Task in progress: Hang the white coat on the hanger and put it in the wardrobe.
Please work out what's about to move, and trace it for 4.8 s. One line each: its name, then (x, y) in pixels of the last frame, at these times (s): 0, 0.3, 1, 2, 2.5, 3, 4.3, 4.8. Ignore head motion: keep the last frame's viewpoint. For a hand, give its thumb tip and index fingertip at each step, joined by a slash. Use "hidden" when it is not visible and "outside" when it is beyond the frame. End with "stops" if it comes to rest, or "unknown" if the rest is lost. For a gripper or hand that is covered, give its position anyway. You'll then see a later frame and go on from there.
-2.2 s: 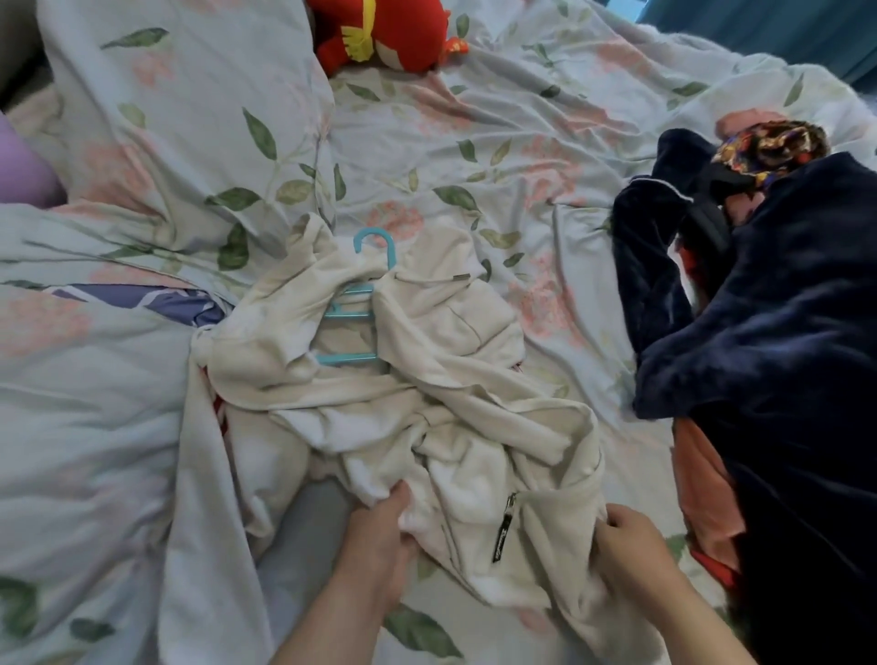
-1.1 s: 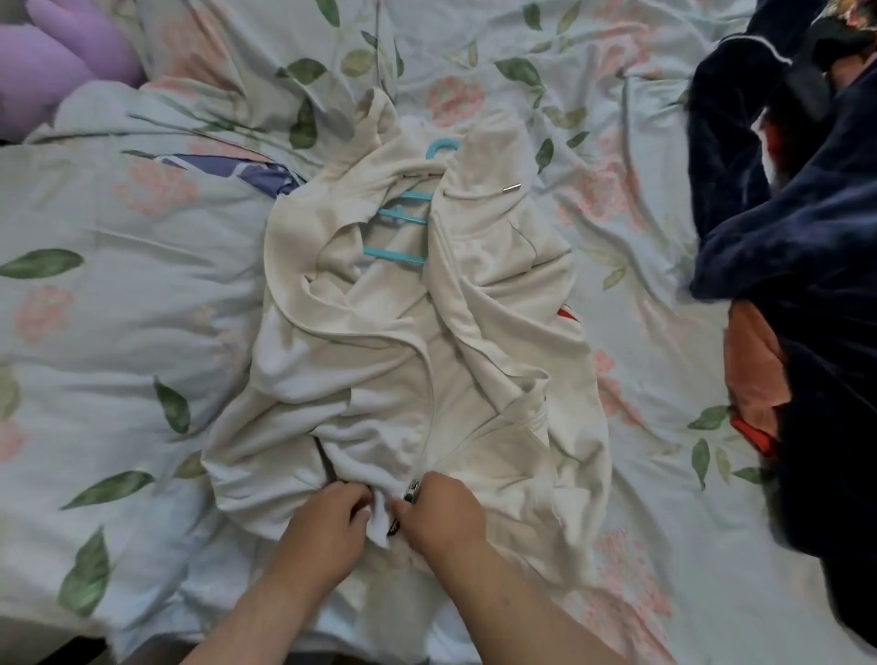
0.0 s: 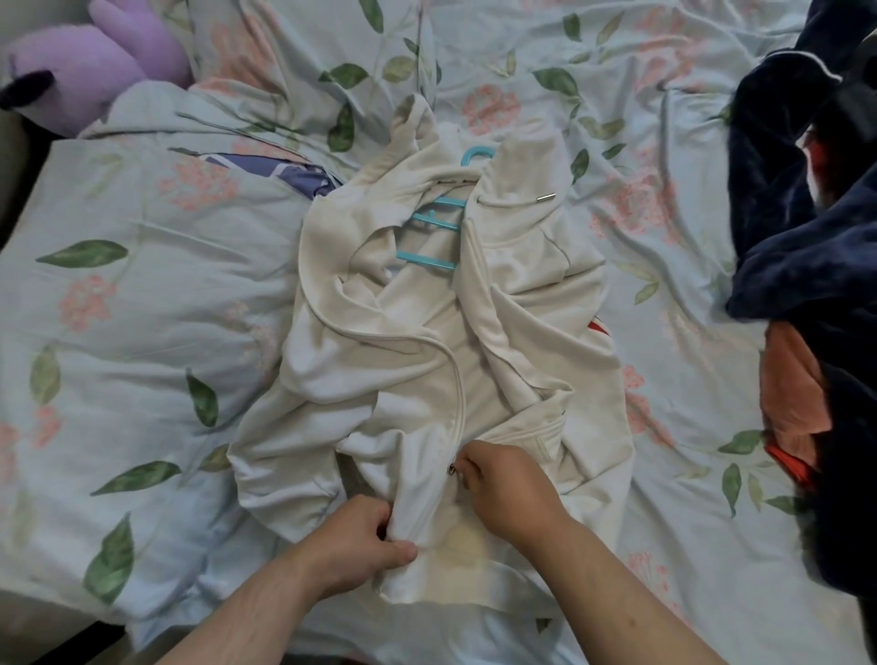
white zip-up hoodie with red stripes: (441, 370) (439, 372) (434, 380) (425, 378) (430, 365) (431, 352) (440, 321) (459, 329)
left hand: (415, 549)/(408, 548) (406, 569)/(389, 547) (430, 513)/(408, 519) (436, 454)/(402, 458) (412, 470)/(381, 470) (443, 368)/(415, 374) (328, 207)/(318, 233) (319, 209)/(317, 227)
right hand: (463, 461)/(464, 480) (463, 453)/(463, 473) (450, 443)/(445, 461) (440, 412)/(431, 427) (458, 329)/(452, 346) (454, 307)/(450, 323) (553, 304)/(536, 306) (669, 304)/(651, 300)

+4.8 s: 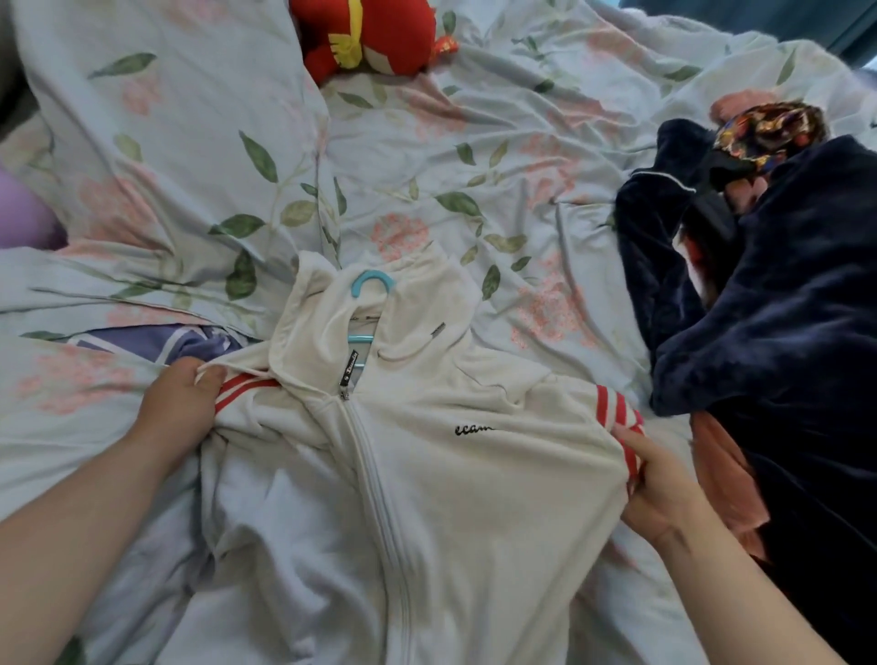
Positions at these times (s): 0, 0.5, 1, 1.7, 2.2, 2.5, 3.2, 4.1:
white zip-up hoodie with red stripes: (391, 487) (412, 479) (420, 514) hidden hidden hidden hidden hidden
blue plastic hanger: (362, 336) (374, 336) (407, 326) hidden hidden hidden hidden hidden
left hand: (218, 365)/(218, 384) (273, 369)/(257, 367) (339, 356)/(304, 369) unknown
right hand: (599, 430)/(582, 422) (622, 419)/(633, 393) (478, 385)/(483, 345) unknown

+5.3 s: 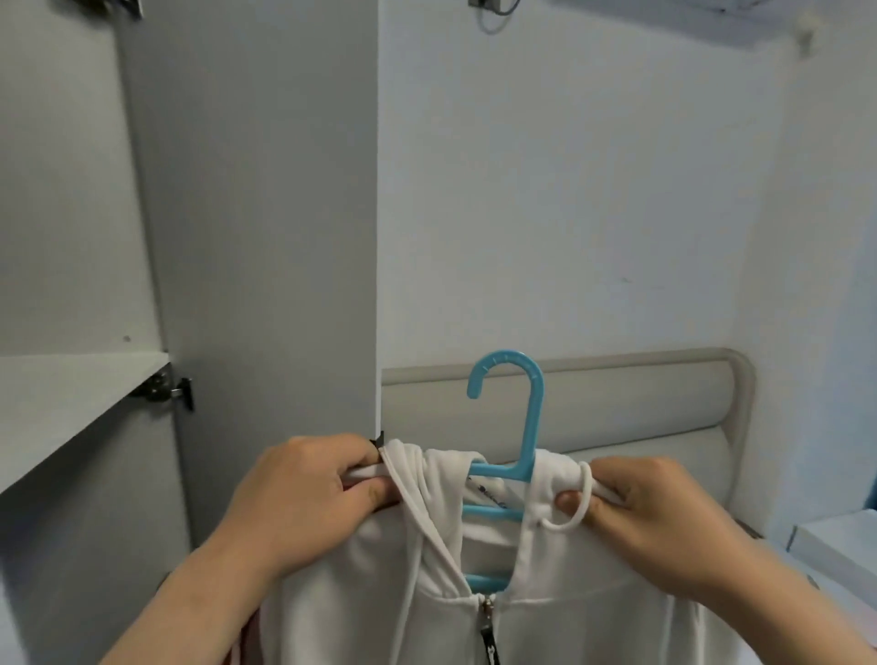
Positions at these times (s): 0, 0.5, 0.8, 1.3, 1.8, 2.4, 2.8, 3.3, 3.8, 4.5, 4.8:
white zip-up hoodie with red stripes: (473, 596) (347, 598) (313, 615) (243, 618) outside outside outside outside (112, 618) (75, 602) (77, 602)
blue plastic hanger: (504, 469) (319, 483) (279, 496) (240, 488) (201, 566) outside outside (269, 623) (192, 559) (140, 537) (98, 512)
left hand: (397, 484)/(377, 466) (247, 507)/(238, 509) (221, 521)/(208, 527) (153, 516)/(148, 532) (123, 606)/(120, 615) outside outside (208, 609)/(199, 601) (27, 523)/outside outside outside
right hand: (553, 500)/(591, 510) (362, 495)/(404, 506) (320, 501)/(358, 507) (284, 492)/(290, 495) (246, 567)/(260, 571) outside (290, 660)/(291, 653) (289, 598)/(304, 611) (216, 540)/(214, 552) (170, 529)/(171, 534) (137, 503)/(137, 504)

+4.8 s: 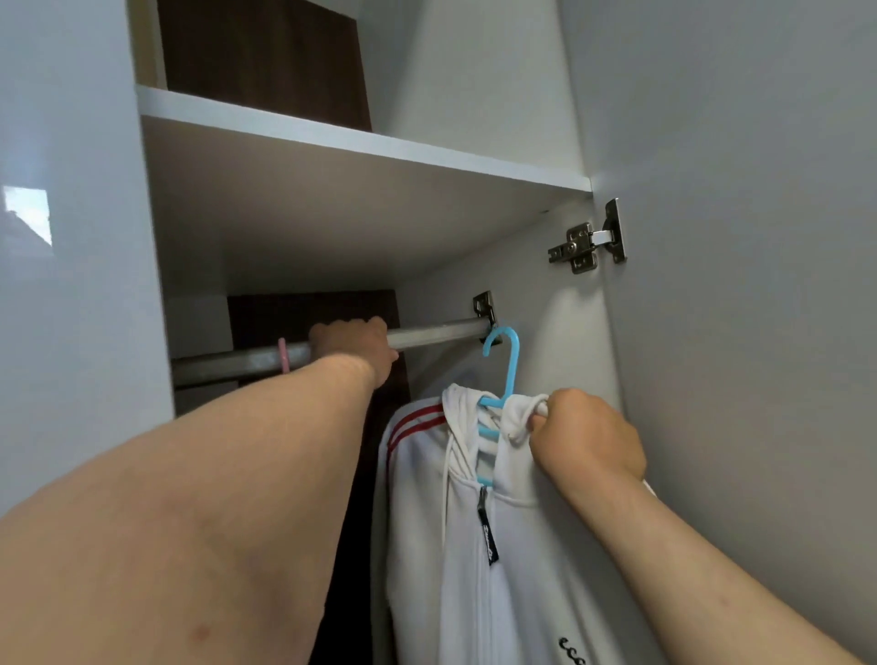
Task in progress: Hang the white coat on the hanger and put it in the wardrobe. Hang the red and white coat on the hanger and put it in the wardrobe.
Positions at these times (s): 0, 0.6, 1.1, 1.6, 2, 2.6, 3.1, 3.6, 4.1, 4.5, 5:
white zip-up hoodie with red stripes: (500, 548) (502, 509) (498, 528) (489, 551) (527, 622) (527, 622) (527, 622) hidden hidden hidden hidden
blue plastic hanger: (497, 402) (464, 356) (463, 379) (468, 375) (468, 375) (468, 375) (468, 375) hidden hidden hidden hidden
left hand: (392, 348)/(371, 340) (387, 351)/(371, 338) (392, 347)/(371, 337) (415, 386)/(386, 328) (459, 490)/(437, 479) unknown
right hand: (546, 414)/(550, 419) (517, 352)/(510, 350) (514, 391)/(507, 387) (494, 458)/(507, 388) (547, 493)/(526, 418) unknown

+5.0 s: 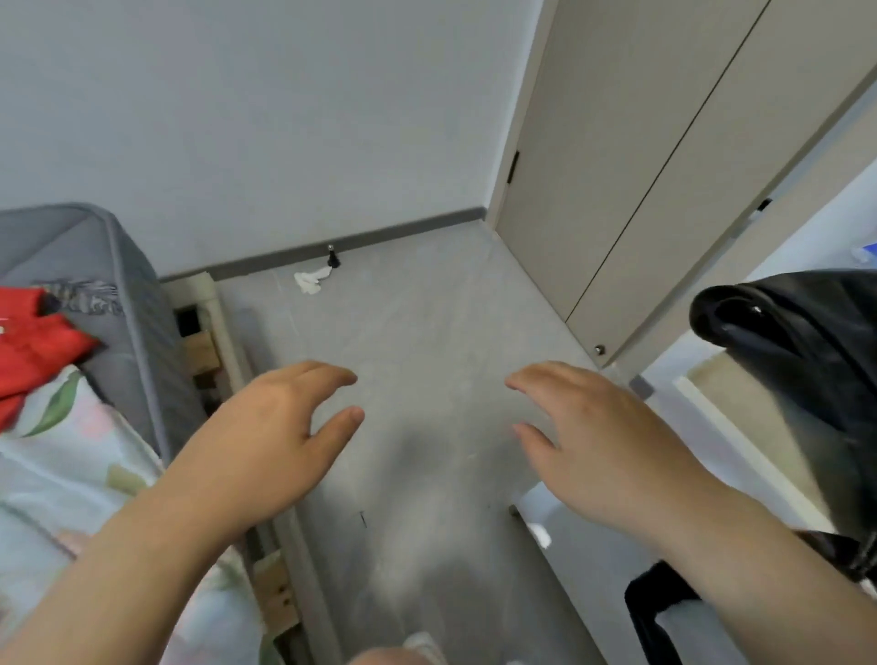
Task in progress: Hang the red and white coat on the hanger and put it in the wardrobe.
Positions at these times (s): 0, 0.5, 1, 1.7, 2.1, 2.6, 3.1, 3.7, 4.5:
red and white jacket: (30, 350) (30, 350) (30, 350) (30, 350) (30, 350) (30, 350) (30, 350) (30, 350) outside
left hand: (362, 406)/(359, 372) (252, 188)/(243, 236) unknown
right hand: (515, 410)/(498, 365) (468, 208)/(451, 180) unknown

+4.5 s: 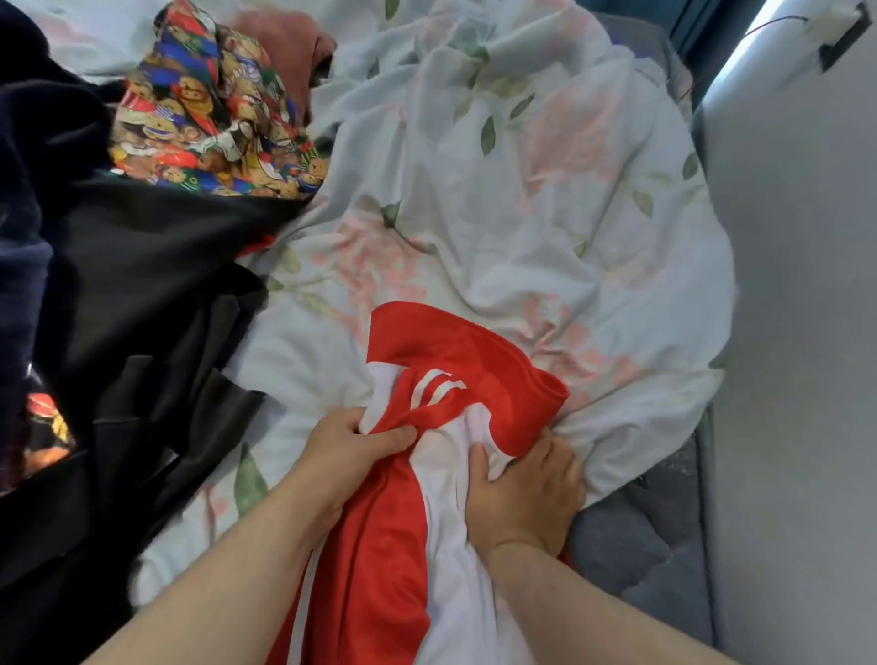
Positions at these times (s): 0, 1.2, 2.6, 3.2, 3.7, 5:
red and white jacket: (418, 507) outside hidden hidden hidden hidden

